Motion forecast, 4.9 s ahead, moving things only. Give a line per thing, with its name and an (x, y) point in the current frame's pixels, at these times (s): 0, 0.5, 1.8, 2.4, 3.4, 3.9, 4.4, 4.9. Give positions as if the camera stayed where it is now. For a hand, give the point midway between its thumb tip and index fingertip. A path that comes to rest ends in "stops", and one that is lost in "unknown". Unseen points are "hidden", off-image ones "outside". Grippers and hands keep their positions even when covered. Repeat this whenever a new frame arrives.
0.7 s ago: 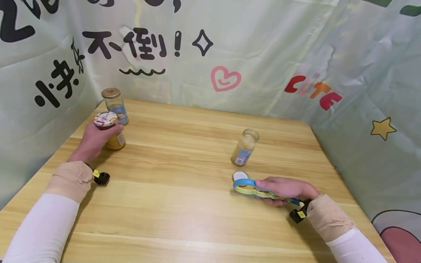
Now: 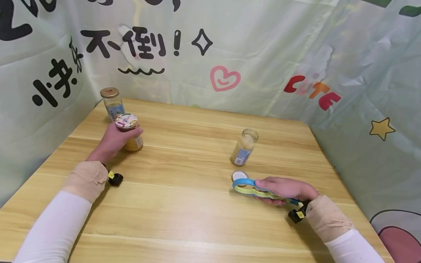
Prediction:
short glass jar with yellow label: (132, 139) (149, 141) (174, 144) (185, 146) (200, 149) (204, 150) (207, 151) (210, 151)
white patterned jar lid: (126, 121) (144, 123) (173, 127) (185, 130) (201, 133) (205, 134) (208, 134) (212, 135)
blue and yellow jar opener: (262, 192) (262, 192) (261, 192) (253, 182) (240, 156) (234, 149) (236, 146) (237, 146)
left hand: (141, 126) (159, 128) (185, 133) (196, 136) (213, 139) (218, 140) (222, 141) (224, 141)
right hand: (260, 192) (260, 192) (259, 193) (251, 182) (244, 162) (233, 151) (236, 148) (237, 149)

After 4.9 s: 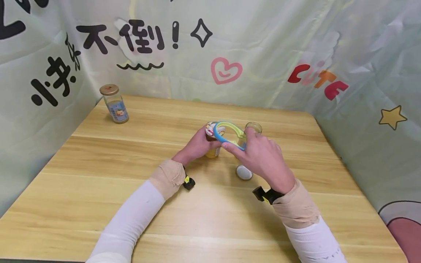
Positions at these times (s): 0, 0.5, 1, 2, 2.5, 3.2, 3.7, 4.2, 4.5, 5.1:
short glass jar with yellow label: (212, 147) (214, 150) (215, 153) (214, 153) (215, 152) (214, 153) stops
right hand: (240, 144) (235, 148) (230, 145) (229, 145) stops

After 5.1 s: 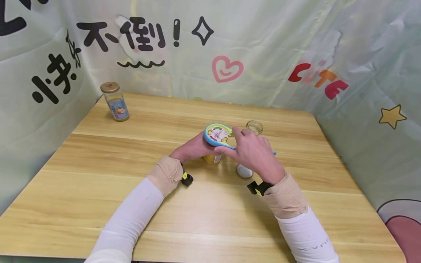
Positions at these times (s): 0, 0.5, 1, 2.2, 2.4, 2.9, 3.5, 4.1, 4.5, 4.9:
short glass jar with yellow label: (213, 154) (213, 155) (212, 156) (212, 156) (212, 156) (212, 156) (212, 156) (211, 154) (215, 143) (214, 143)
white patterned jar lid: (218, 134) (217, 136) (217, 137) (217, 137) (217, 137) (217, 137) (218, 136) (219, 137) (217, 146) (213, 158)
blue and yellow jar opener: (236, 141) (236, 142) (236, 142) (236, 141) (236, 141) (236, 141) (237, 141) (240, 141) (237, 151) (231, 162)
right hand: (228, 141) (229, 143) (228, 145) (228, 144) (228, 144) (229, 144) (230, 144) (233, 148) (230, 154) (226, 166)

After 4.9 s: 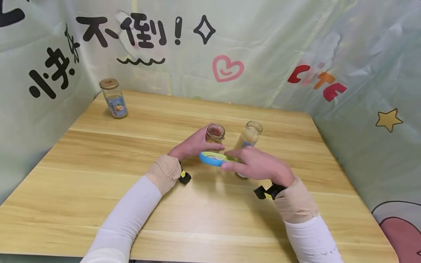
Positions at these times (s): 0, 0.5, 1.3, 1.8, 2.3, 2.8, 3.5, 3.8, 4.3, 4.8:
white patterned jar lid: (213, 157) (213, 170) (212, 177) (210, 178) (212, 178) (211, 177) (209, 176) (209, 175) (208, 170) (197, 164)
blue and yellow jar opener: (232, 161) (233, 172) (235, 178) (235, 180) (236, 180) (236, 180) (235, 179) (235, 179) (235, 177) (234, 180)
right hand: (226, 166) (234, 175) (229, 179) (228, 176) (232, 174) (234, 174) (235, 179) (238, 184) (237, 180) (232, 184)

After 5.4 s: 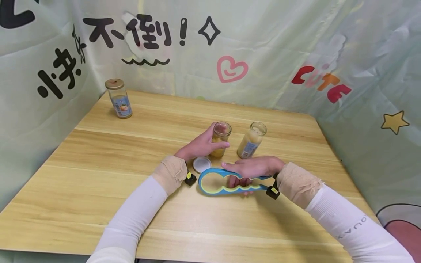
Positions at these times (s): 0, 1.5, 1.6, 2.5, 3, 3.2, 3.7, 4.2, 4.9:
blue and yellow jar opener: (236, 183) (228, 155) (226, 151) (223, 143) (220, 144) (220, 145) (223, 143) stops
left hand: (231, 135) (224, 137) (219, 137) (179, 106) (144, 87) (136, 85) (118, 81) (118, 87) (120, 89)
right hand: (232, 180) (232, 153) (230, 150) (228, 143) (226, 146) (225, 146) (229, 143) (229, 144) (231, 146)

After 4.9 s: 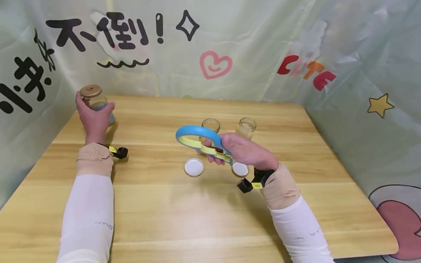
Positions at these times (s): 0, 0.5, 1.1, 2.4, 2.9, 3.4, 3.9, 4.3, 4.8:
glass jar with gold lid and blue label: (98, 106) (102, 107) (111, 111) (138, 120) (145, 122) (156, 126) (163, 129) (167, 131) (169, 133)
left hand: (96, 95) (104, 95) (113, 95) (147, 109) (156, 114) (167, 120) (175, 126) (178, 127) (179, 129)

